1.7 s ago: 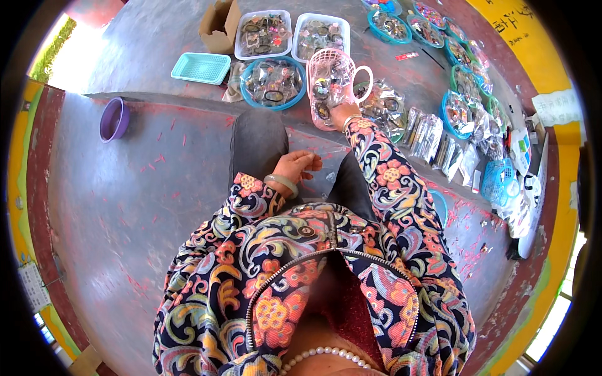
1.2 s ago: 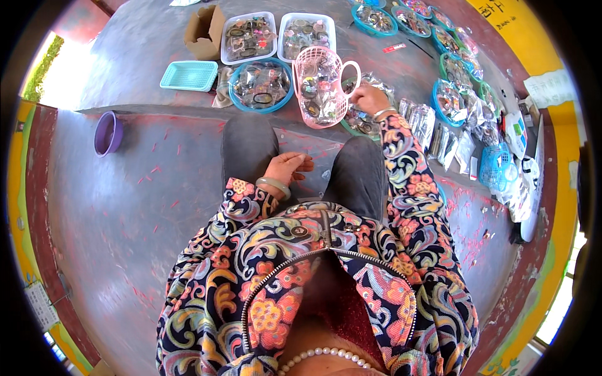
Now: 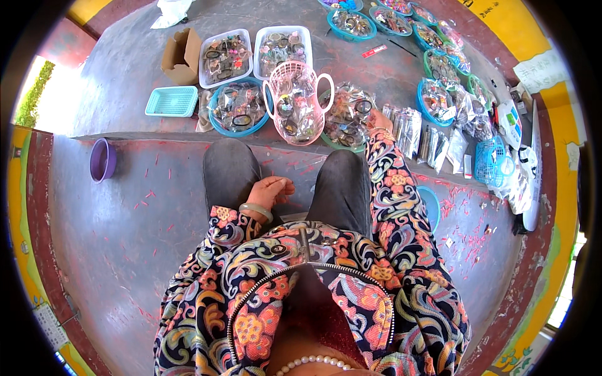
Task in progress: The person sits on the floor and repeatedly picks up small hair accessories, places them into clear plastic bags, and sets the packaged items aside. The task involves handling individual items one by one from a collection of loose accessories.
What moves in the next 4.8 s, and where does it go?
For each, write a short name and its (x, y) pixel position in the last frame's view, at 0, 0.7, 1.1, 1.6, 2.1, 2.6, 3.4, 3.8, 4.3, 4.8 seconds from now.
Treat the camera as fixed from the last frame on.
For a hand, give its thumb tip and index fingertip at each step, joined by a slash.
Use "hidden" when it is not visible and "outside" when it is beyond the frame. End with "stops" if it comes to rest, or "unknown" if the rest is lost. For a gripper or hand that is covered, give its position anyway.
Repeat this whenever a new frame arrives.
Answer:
black hair tie in clear bag: (362, 107) (301, 153) (288, 165) (293, 179) (291, 184) (288, 185) (288, 189) (291, 191) (292, 188) (289, 182)
right hand: (374, 110)/(372, 112) (331, 157)/(321, 152) (318, 166)/(315, 163) (302, 173)/(300, 173) (298, 176)/(297, 173) (295, 175)/(294, 172) (293, 172)/(292, 172) (296, 169)/(294, 168) (295, 168)/(295, 167) (298, 177)/(297, 173)

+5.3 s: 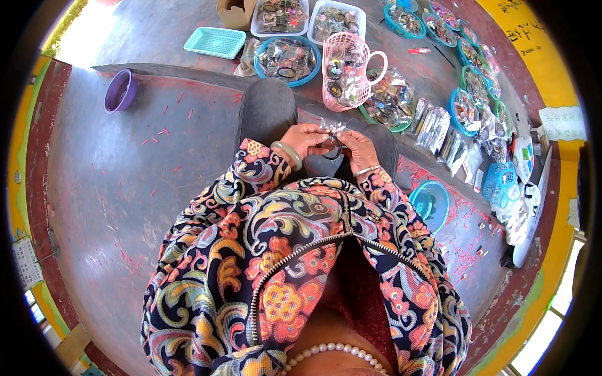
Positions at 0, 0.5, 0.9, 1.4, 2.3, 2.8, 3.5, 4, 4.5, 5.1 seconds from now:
black hair tie in clear bag: (330, 144) (328, 147) (327, 147) (322, 133) (350, 101) (338, 72) hidden hidden hidden hidden
orange-charm hair tie in clear bag: hidden hidden hidden hidden hidden hidden hidden hidden (390, 113) (351, 120)
left hand: (325, 135)/(328, 134) (327, 138)/(327, 138) (326, 136)/(326, 138) (318, 120)/(318, 124) (318, 121)/(321, 121) (326, 130)/(328, 130) (325, 133)/(328, 135) (327, 136)/(330, 139) (326, 136)/(329, 138) (328, 125)/(336, 133)
right hand: (341, 135)/(339, 137) (335, 138)/(334, 139) (334, 138)/(333, 138) (342, 131)/(334, 135) (360, 105)/(359, 110) (348, 65)/(344, 71) (406, 114)/(401, 114) (395, 92)/(390, 95) (403, 110)/(397, 108) (386, 128)/(372, 124)

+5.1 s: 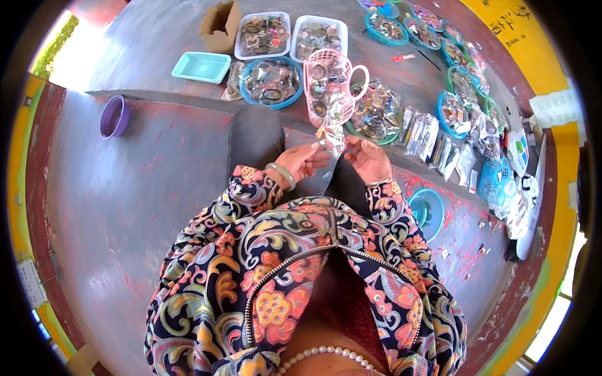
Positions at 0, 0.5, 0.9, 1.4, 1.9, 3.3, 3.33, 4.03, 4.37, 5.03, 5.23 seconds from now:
orange-charm hair tie in clear bag: (334, 137) (316, 144) (324, 159) (321, 162) (321, 160) (320, 166) (320, 166) (322, 165) (322, 164) (321, 158) (322, 158)
left hand: (313, 144)/(321, 151) (310, 145)/(314, 143) (320, 160)/(320, 162) (320, 156)/(321, 158) (313, 147)/(316, 149) (316, 156)/(317, 155) (316, 156)/(316, 155) (315, 151)/(318, 155) stops
right hand: (368, 142)/(355, 139) (343, 155)/(336, 154) (332, 149)/(329, 150) (332, 153)/(330, 151) (334, 148)/(331, 146) (331, 149)/(328, 149) (331, 150)/(327, 149) (326, 155)/(322, 154) (326, 154)/(323, 152) (325, 159)/(325, 151) (327, 157)/(327, 148)

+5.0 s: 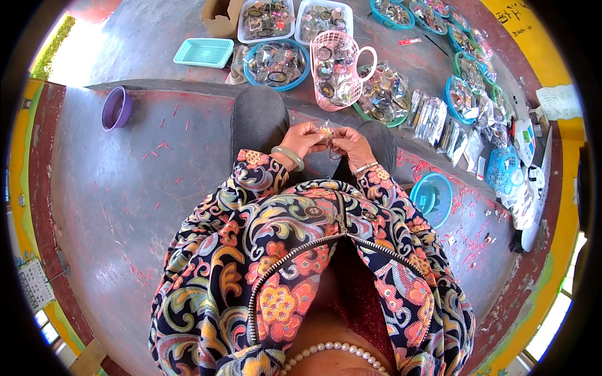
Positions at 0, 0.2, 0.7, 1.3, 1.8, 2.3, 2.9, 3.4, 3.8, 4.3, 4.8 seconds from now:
orange-charm hair tie in clear bag: (330, 141) (331, 140) (329, 141) (325, 138) (322, 141) (325, 143) (345, 87) hidden hidden hidden hidden
left hand: (322, 133)/(321, 135) (322, 133)/(322, 135) (324, 134)/(323, 134) (321, 133)/(322, 133) (322, 138)/(320, 131) (322, 137)/(321, 132) (320, 133)/(323, 133) (221, 6)/(238, 11) (161, 31)/(180, 30) (194, 191)/(206, 188) (217, 220)/(227, 219)
right hand: (334, 141)/(334, 134) (336, 140)/(336, 130) (332, 141)/(333, 134) (334, 137)/(332, 137) (331, 141)/(329, 139) (334, 141)/(332, 140) (353, 81)/(352, 81) (362, 134)/(360, 133) stops

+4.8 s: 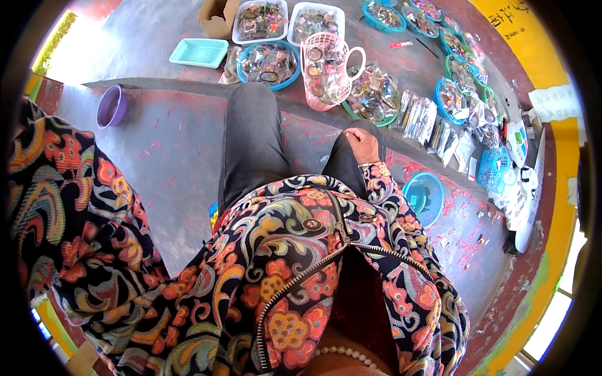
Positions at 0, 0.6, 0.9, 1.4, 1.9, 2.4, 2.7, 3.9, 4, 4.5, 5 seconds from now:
blue hair tie in clear bag: hidden hidden hidden hidden hidden (385, 99) (389, 100) (326, 124) (327, 129) (324, 136) (331, 136)
left hand: (203, 221)/(213, 220) (202, 205)/(215, 205) (199, 190)/(213, 189) (150, 125)/(176, 117) unknown
right hand: (349, 134)/(347, 133) (348, 134)/(346, 133) (349, 134)/(347, 133) (347, 128)/(345, 126) (391, 117)/(393, 114) (388, 95)/(388, 101) (388, 106)/(389, 109) (334, 128)/(334, 129) (340, 125)/(338, 124) (334, 129)/(333, 127) (342, 124)/(343, 122)

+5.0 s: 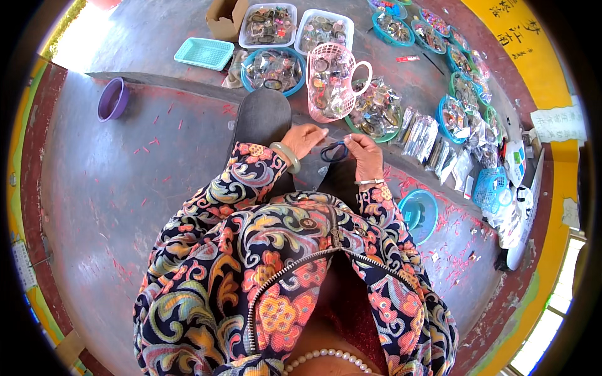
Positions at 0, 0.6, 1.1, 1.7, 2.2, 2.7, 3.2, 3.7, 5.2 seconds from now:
blue hair tie in clear bag: (334, 151) (334, 136) (338, 143) (339, 151) (338, 155) (331, 153) (326, 156) (325, 156) (327, 148)
left hand: (324, 132)/(322, 139) (322, 133)/(326, 134) (327, 141)/(329, 139) (326, 146)/(332, 146) (330, 155)/(333, 150) (329, 151)/(326, 149) (327, 151)/(326, 147) (326, 148)/(326, 145) (325, 141)/(325, 141)
right hand: (346, 141)/(347, 138) (342, 144)/(349, 133) (341, 146)/(338, 142) (339, 149)/(338, 143) (340, 145)/(340, 148) (339, 145)/(338, 145) (334, 149)/(332, 148) (334, 150)/(332, 152) (340, 149)/(338, 147)

